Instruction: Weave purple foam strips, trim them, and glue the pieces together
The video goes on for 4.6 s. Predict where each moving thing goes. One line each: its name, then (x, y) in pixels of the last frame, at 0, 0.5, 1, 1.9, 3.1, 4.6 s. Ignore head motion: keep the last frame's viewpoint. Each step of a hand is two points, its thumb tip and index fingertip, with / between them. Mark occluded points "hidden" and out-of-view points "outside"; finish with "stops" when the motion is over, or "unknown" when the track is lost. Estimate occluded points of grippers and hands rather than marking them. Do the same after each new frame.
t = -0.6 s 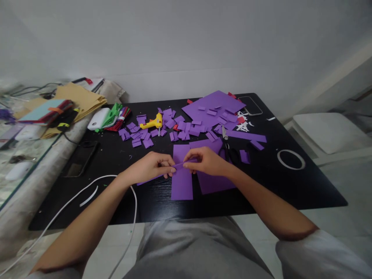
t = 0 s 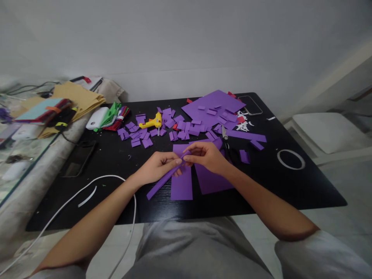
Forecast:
long purple foam strip: (181, 161) (177, 173) (175, 179) (167, 183) (162, 181) (166, 175)
left hand: (182, 161)/(181, 169) (183, 159)/(179, 170) (182, 158)/(177, 165) stops
right hand: (184, 159)/(184, 154) (182, 159)/(183, 153) (181, 160)/(181, 154) (180, 164)/(181, 158) (180, 164)/(181, 162) (183, 156)/(186, 159)

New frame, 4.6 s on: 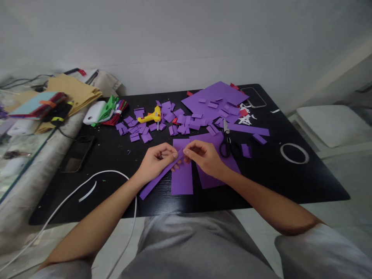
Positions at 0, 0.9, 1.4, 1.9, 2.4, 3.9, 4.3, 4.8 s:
long purple foam strip: (166, 170) (169, 166) (177, 161) (178, 157) (179, 159) (178, 157) (178, 157) (179, 154)
right hand: (183, 150)/(186, 154) (179, 155)/(182, 156) (182, 153)/(184, 154) (182, 152)/(185, 152) (180, 158)/(184, 157) (181, 156)/(184, 155) (180, 157)/(182, 156) (185, 150)/(188, 150)

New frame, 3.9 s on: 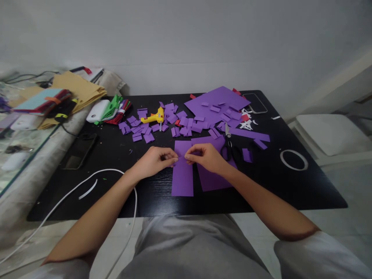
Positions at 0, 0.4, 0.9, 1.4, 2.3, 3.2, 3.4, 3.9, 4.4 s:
left hand: (180, 160)/(178, 163) (181, 160)/(179, 161) (176, 158)/(173, 158) (173, 157)/(176, 157) (173, 160)/(175, 160) (170, 165)/(175, 162) (170, 165)/(176, 162) (172, 166)/(176, 165) (171, 169)/(180, 162)
right hand: (183, 157)/(186, 157) (182, 158)/(184, 158) (187, 152)/(190, 152) (190, 154)/(186, 152) (183, 159)/(184, 163) (184, 162)/(181, 163) (184, 160)/(183, 164) (184, 163)/(181, 164) (193, 163)/(192, 156)

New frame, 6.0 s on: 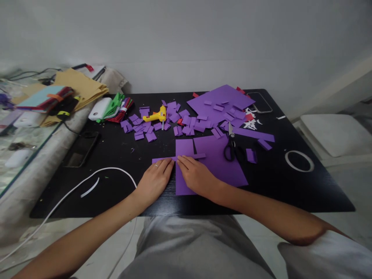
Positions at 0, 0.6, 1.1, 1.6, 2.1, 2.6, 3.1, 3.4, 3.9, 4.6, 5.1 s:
long purple foam strip: (179, 158) (179, 158) (179, 158) (179, 158) (179, 158) (179, 158) (180, 155) (179, 162) (178, 161) (187, 150) (196, 143)
left hand: (166, 169)/(173, 161) (165, 170)/(174, 162) (159, 172)/(168, 163) (157, 171)/(159, 165) (159, 166)/(159, 161) (166, 161)/(165, 159) (184, 156)/(181, 158) (187, 157)/(183, 159) (187, 156)/(184, 159) (185, 153)/(180, 154) (183, 151)/(179, 153)
right hand: (183, 169)/(175, 160) (193, 167)/(191, 157) (198, 167)/(196, 158) (201, 162)/(196, 158) (204, 157)/(201, 159) (204, 156)/(200, 153) (195, 149)/(196, 144) (187, 150)/(191, 143) (192, 145)/(197, 138) (194, 144)/(196, 139) (199, 136)/(200, 138)

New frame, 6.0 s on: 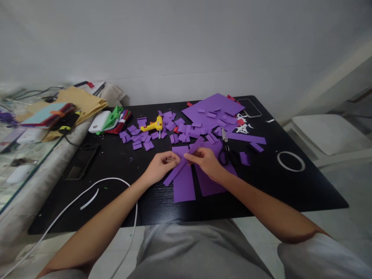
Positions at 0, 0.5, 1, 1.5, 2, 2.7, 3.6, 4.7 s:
long purple foam strip: (184, 162) (195, 148) (182, 164) (183, 160) (184, 160) (183, 162) (185, 160) (185, 155)
left hand: (181, 162)/(180, 163) (178, 162)/(177, 163) (183, 163)/(179, 165) (182, 160)/(178, 164) (184, 161)/(182, 158) (185, 165)/(176, 160) (182, 171)/(188, 169) (182, 160)/(178, 170)
right hand: (183, 156)/(185, 157) (195, 142)/(196, 144) (184, 156)/(186, 156) (196, 141)/(197, 143) (186, 157)/(185, 150) (180, 162)/(185, 157) (184, 156)/(184, 152) (194, 145)/(190, 148)

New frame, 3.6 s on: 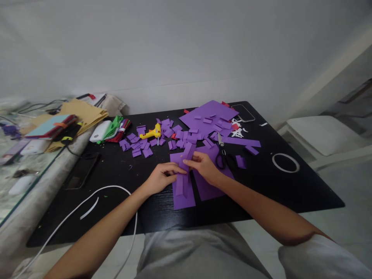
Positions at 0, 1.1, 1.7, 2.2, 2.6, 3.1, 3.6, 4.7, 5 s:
long purple foam strip: (183, 166) (182, 161) (179, 161) (181, 169) (181, 174) (182, 175) stops
left hand: (180, 176)/(186, 174) (180, 166)/(177, 175) (178, 166)/(172, 167) (180, 171)/(181, 156) (179, 167)/(179, 164) (178, 167)/(177, 164) (179, 168)/(177, 165) (178, 166)/(177, 163) (179, 166)/(178, 170)
right hand: (182, 161)/(182, 158) (190, 150)/(187, 154) (184, 158)/(186, 159) (182, 164)/(184, 158) (180, 167)/(181, 162) stops

